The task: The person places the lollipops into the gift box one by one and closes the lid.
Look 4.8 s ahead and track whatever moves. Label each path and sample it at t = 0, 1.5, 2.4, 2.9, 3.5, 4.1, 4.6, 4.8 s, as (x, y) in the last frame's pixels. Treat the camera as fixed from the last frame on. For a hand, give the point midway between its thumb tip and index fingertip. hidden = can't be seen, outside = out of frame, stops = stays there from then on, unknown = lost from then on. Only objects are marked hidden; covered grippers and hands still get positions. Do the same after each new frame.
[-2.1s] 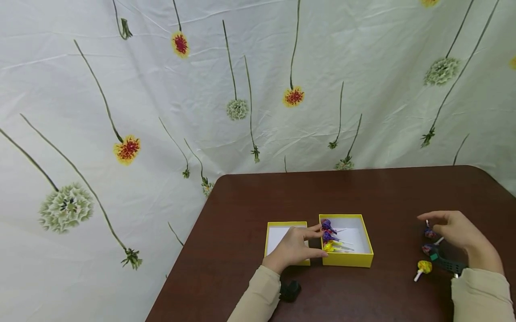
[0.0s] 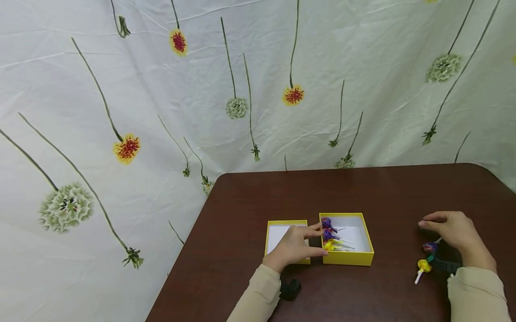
purple lollipop: (422, 225) (404, 215) (378, 208) (358, 209) (344, 219) (332, 236) (331, 243) (329, 244)
right hand: (410, 221) (391, 210) (363, 204) (345, 209) (331, 219) (320, 237) (319, 244) (318, 245)

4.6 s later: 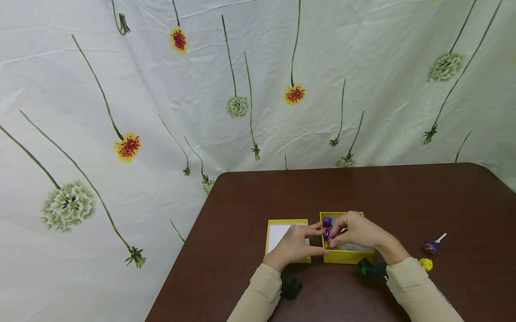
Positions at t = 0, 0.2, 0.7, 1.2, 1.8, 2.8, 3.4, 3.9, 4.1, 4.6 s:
right hand: (319, 243) (318, 244) (317, 245) (318, 240) (341, 225) (391, 227) (410, 235) (415, 244) stops

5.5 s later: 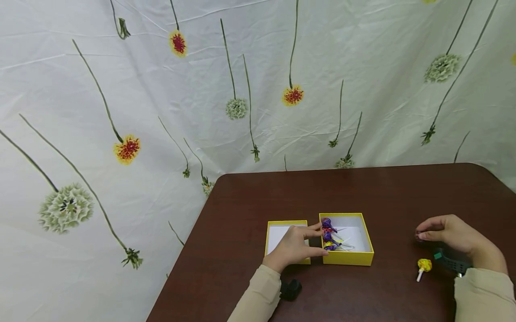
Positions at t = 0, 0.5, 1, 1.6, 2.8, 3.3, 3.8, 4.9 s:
purple lollipop: (420, 236) (415, 230) (404, 223) (393, 218) (370, 213) (356, 217) (344, 224) (328, 239)
right hand: (406, 235) (400, 230) (390, 224) (380, 219) (360, 213) (347, 217) (333, 223) (318, 239)

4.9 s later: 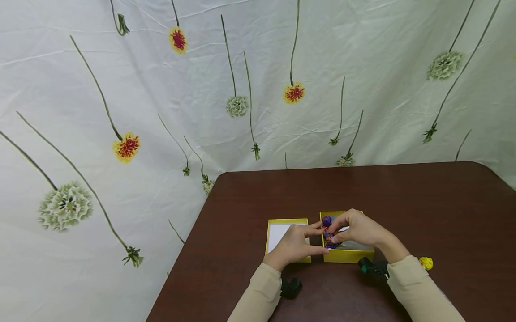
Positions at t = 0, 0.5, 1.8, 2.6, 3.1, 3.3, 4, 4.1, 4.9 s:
right hand: (319, 238) (319, 236) (325, 229) (351, 220) (384, 234) (398, 243) (411, 260) stops

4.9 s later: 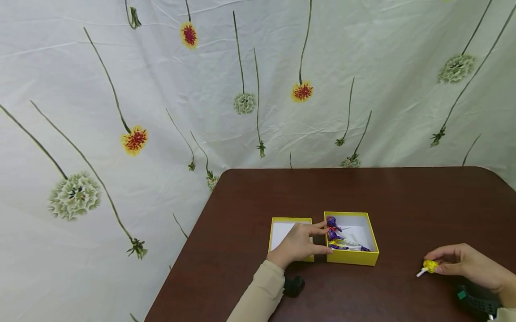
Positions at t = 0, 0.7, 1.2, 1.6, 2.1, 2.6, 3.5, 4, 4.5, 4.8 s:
yellow lollipop: (430, 267) (425, 253) (419, 244) (414, 239) (404, 231) (397, 226) (379, 215) (364, 213) (350, 216) (346, 218)
right hand: (419, 264) (413, 251) (408, 242) (402, 235) (392, 227) (385, 222) (364, 211) (349, 211) (337, 215) (333, 216)

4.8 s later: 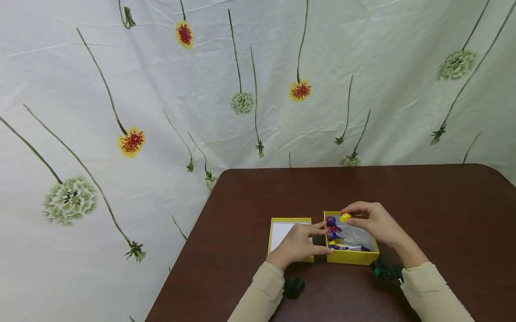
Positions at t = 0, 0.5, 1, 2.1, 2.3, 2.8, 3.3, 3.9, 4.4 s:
yellow lollipop: (345, 218) (341, 221) (336, 222) (331, 226) stops
left hand: (320, 239) (321, 239) (321, 240) (321, 240) (321, 239) (321, 239) (320, 238) (296, 231) (271, 237)
right hand: (333, 216) (328, 220) (324, 221) (320, 224) (320, 223) (320, 224) (321, 221) (304, 223) (289, 243)

